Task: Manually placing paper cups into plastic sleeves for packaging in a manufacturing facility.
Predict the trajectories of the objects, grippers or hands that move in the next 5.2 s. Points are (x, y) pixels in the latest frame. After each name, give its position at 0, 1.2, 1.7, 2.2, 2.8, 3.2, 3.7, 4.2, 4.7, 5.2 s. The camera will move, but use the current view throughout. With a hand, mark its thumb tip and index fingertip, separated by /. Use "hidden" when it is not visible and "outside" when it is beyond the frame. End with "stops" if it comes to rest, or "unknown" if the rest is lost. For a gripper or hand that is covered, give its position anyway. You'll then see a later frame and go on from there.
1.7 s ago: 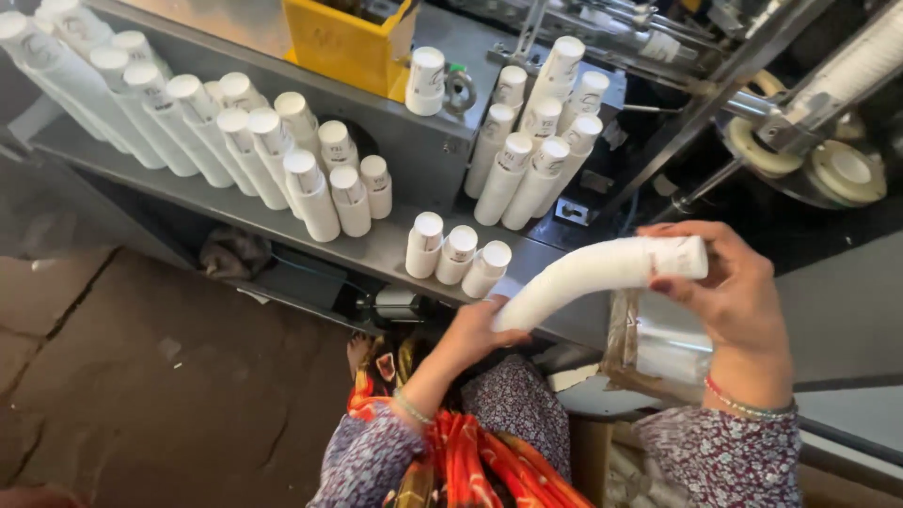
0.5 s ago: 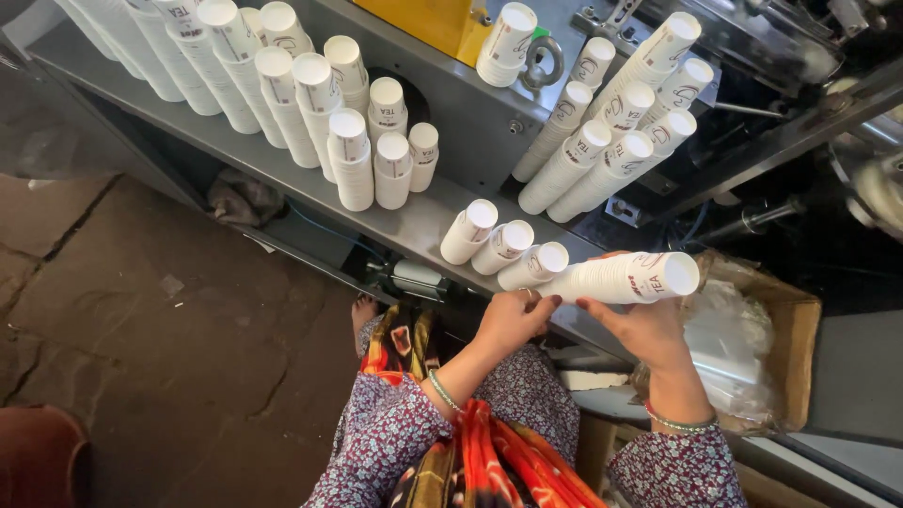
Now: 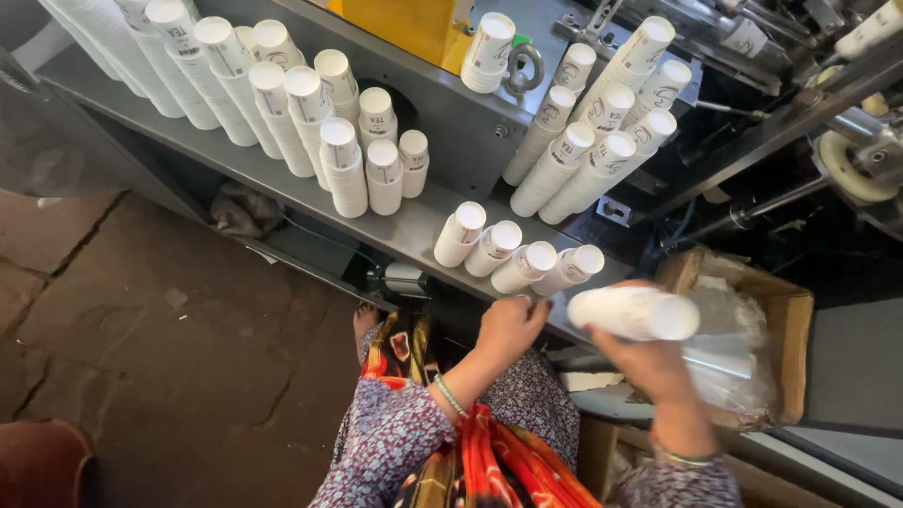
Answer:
stack of white paper cups: (632, 312) (579, 272) (588, 233) stops
stack of white paper cups: (587, 178) (587, 178) (611, 166) (648, 299) (586, 278) (585, 278) (606, 251) stops
stack of white paper cups: (631, 152) (631, 152) (631, 152) (631, 152) (631, 152) (631, 152) (631, 152) (663, 129) (653, 263) (622, 264)
left hand: (548, 303)/(533, 317) (554, 302)/(551, 319) (569, 314)/(556, 314) (597, 331)/(582, 302) (533, 305)/(523, 308) (548, 304)/(539, 316) (570, 312)/(563, 319) (576, 309)/(571, 304) (541, 325)/(538, 323) (541, 300)/(533, 318)
right hand: (588, 328)/(609, 293) (583, 285)/(606, 258) (613, 159)/(640, 136) (665, 310)/(665, 275) (570, 298)/(595, 261) (570, 303)/(595, 275) (654, 228)/(687, 198) (633, 147)/(682, 106) (623, 291)/(640, 254) (583, 295)/(596, 266)

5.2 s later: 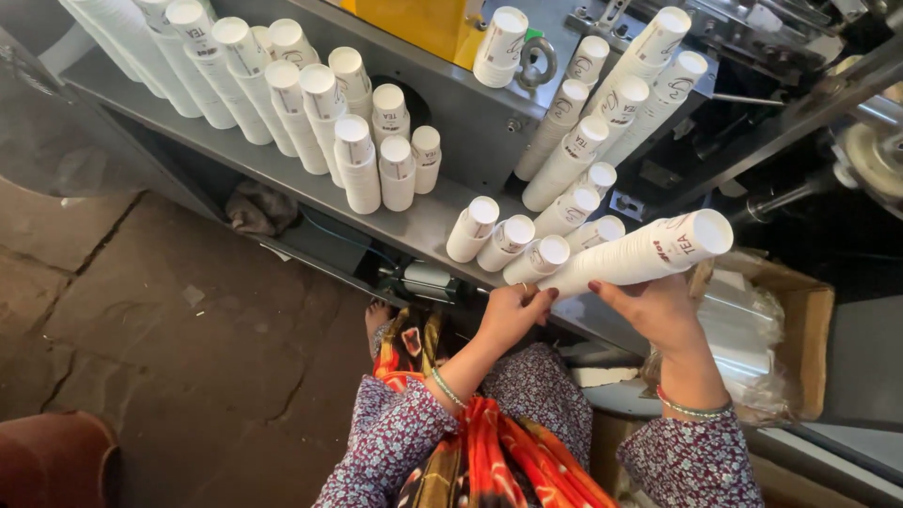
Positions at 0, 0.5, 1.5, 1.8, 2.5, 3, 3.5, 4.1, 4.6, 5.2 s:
stack of white paper cups: (635, 255) (635, 259) (623, 293) (632, 295) (743, 319) (562, 292) (632, 265) stops
stack of white paper cups: (357, 165) (357, 165) (357, 165) (357, 165) (357, 165) (357, 165) (350, 163) (617, 314) (601, 264) (603, 266)
left hand: (553, 293)/(545, 311) (559, 291)/(559, 308) (573, 309)/(562, 324) (589, 312)/(577, 329) (604, 292)/(582, 295) (461, 267)/(453, 267) (369, 205)/(342, 183) (579, 342)/(581, 298) (538, 305)/(531, 305) (561, 295)/(554, 315)
right hand: (595, 287)/(609, 257) (588, 286)/(598, 261) (599, 328)/(610, 301) (605, 321)/(618, 274) (682, 337)/(698, 294) (553, 309)/(572, 284) (585, 321)/(592, 296) (584, 342)/(596, 301) (577, 296)/(592, 271) (579, 299)/(590, 269)

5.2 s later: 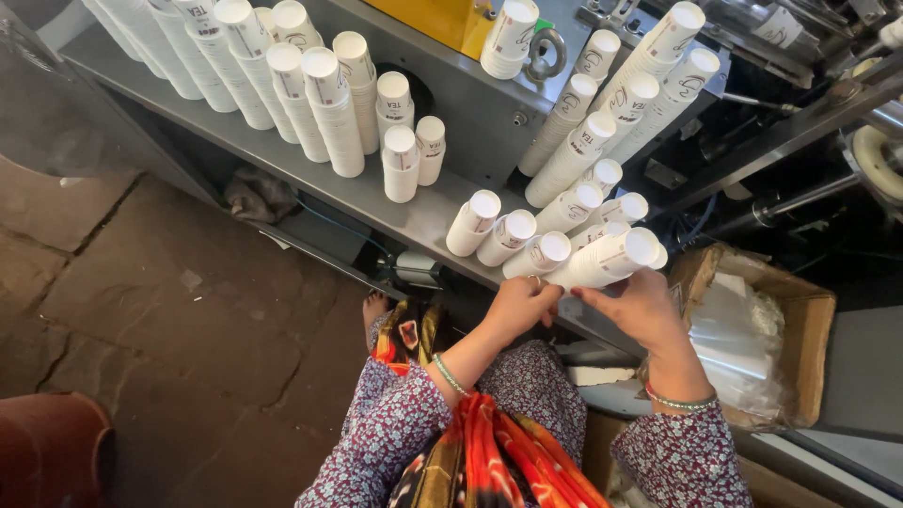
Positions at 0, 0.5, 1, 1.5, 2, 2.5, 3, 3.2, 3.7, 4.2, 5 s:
stack of white paper cups: (604, 260) (653, 296) (582, 273) (572, 270) stops
stack of white paper cups: (401, 164) (401, 164) (401, 164) (404, 164) (459, 283) (491, 306) (461, 298) (467, 301) (593, 346) (613, 274) (597, 271)
single white paper cup: hidden hidden hidden hidden (586, 266) (598, 259) (511, 3) (512, 23) stops
left hand: (560, 288)/(553, 308) (576, 307)/(567, 306) (411, 206)/(389, 211) (414, 197)/(389, 171) (454, 305)/(440, 277) (481, 327)/(474, 296) (453, 320)/(444, 289) (459, 323)/(451, 287) (556, 365)/(561, 330) (576, 320)/(562, 278) (546, 295)/(536, 298)
right hand: (578, 292)/(590, 262) (599, 307)/(627, 277) (536, 292)/(575, 271) (564, 311)/(584, 288) (582, 281)/(599, 258) (606, 270)/(615, 250) outside (542, 58)/(548, 18) (572, 378)/(570, 324) (580, 302)/(606, 270) (580, 296)/(600, 268)

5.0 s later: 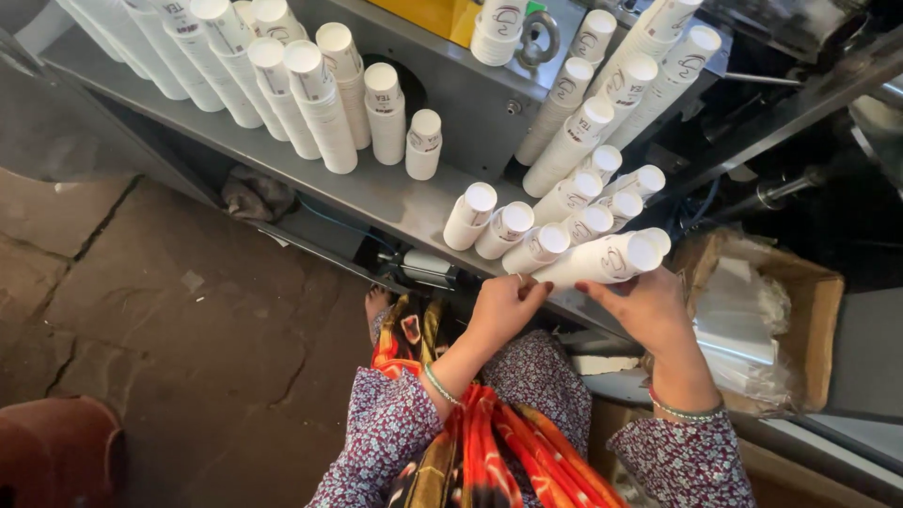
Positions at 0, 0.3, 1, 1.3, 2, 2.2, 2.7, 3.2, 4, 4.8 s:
stack of white paper cups: (600, 261) (606, 261) (682, 272) (604, 293) (610, 245) stops
stack of white paper cups: (423, 144) (423, 144) (423, 144) (423, 144) (436, 142) (426, 164) (565, 322) (602, 270) (594, 264) (612, 262)
left hand: (548, 286)/(537, 289) (560, 286)/(553, 297) (591, 291)/(575, 295) (542, 310)/(534, 309) (446, 168)/(423, 149) (435, 193)/(408, 169) (550, 348)/(550, 305) (571, 306)/(559, 274) (540, 288)/(528, 291) (560, 286)/(553, 303)
right hand: (582, 287)/(603, 258) (584, 288)/(605, 262) (631, 287)/(660, 252) (573, 307)/(596, 282) (565, 301)/(587, 285) (571, 311)/(588, 293) (561, 347)/(568, 296) (580, 289)/(625, 248) (581, 289)/(608, 248) (590, 285)/(625, 242)

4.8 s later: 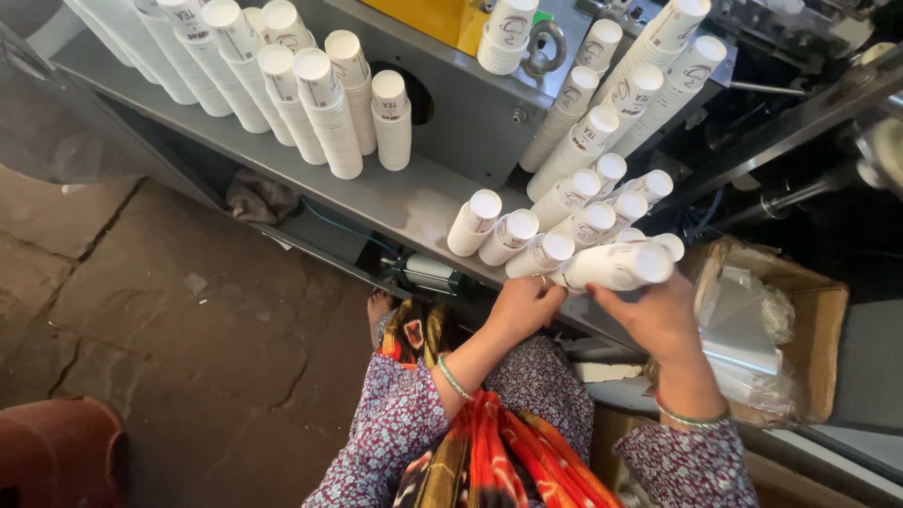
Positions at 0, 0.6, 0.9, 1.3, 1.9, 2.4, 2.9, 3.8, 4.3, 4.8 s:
stack of white paper cups: (615, 267) (653, 309) (565, 282) (561, 277) (561, 277) (557, 282) (566, 277) (584, 268) stops
stack of white paper cups: (392, 120) (392, 120) (392, 120) (388, 116) (484, 296) (639, 262) (609, 266) (612, 307) (604, 297) (614, 289)
left hand: (563, 290)/(556, 307) (583, 299)/(579, 292) (484, 277)/(477, 283) (399, 154)/(380, 149) (475, 319)/(456, 289) (548, 299)/(546, 289) (560, 293)/(549, 307) (544, 310)/(537, 318) (544, 313)/(539, 318) (536, 317)/(530, 322)
right hand: (593, 290)/(627, 247) (626, 328)/(651, 292) (552, 303)/(575, 278) (573, 308)/(587, 284) (576, 352)/(581, 311) (596, 292)/(613, 256) (579, 295)/(591, 269) (583, 327)/(602, 300) (608, 320)/(623, 295) (643, 84)/(671, 61)

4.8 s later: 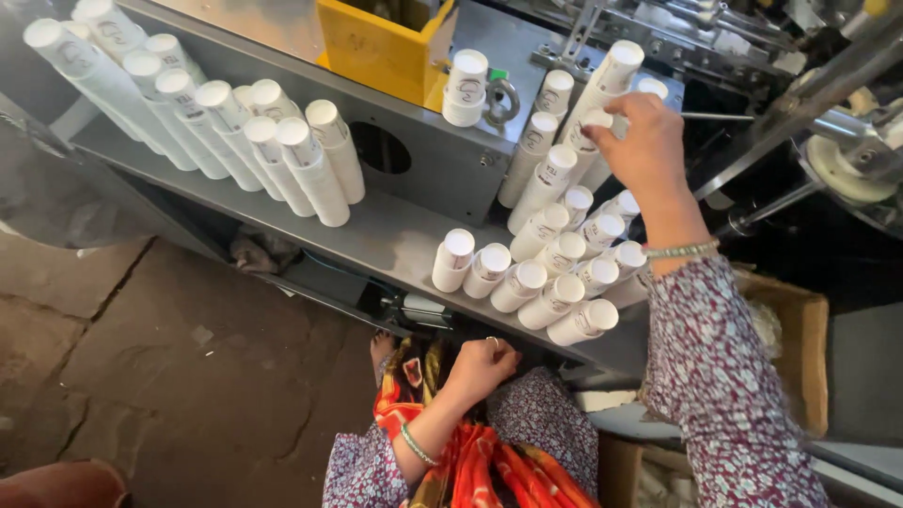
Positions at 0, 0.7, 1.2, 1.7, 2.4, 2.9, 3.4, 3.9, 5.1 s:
stack of white paper cups: (583, 323) (583, 323) (583, 323) (583, 323) (583, 323) (583, 323) (583, 323) (573, 322) outside
single white paper cup: (593, 128) (617, 293) (586, 312) (586, 312) (586, 312) (586, 312) (586, 312) hidden hidden
clear plastic sleeve: hidden hidden (707, 342) (711, 318) (635, 419) (594, 447) (609, 449) (614, 271) (699, 438)
left hand: (517, 354)/(512, 358) (518, 370)/(514, 370) (516, 380)/(514, 379) (540, 381)/(541, 389) (574, 400)/(576, 398) (576, 391)/(589, 375) (603, 448)/(601, 442) (542, 324)/(543, 322) (631, 447)/(657, 442)
right hand: (586, 132)/(608, 111) (623, 300)/(636, 288) (725, 290)/(722, 289) (716, 338)/(716, 332) (702, 419)/(701, 431) (598, 405)/(595, 394) (582, 367)/(592, 374) (594, 312)/(592, 297) (714, 446)/(720, 445)

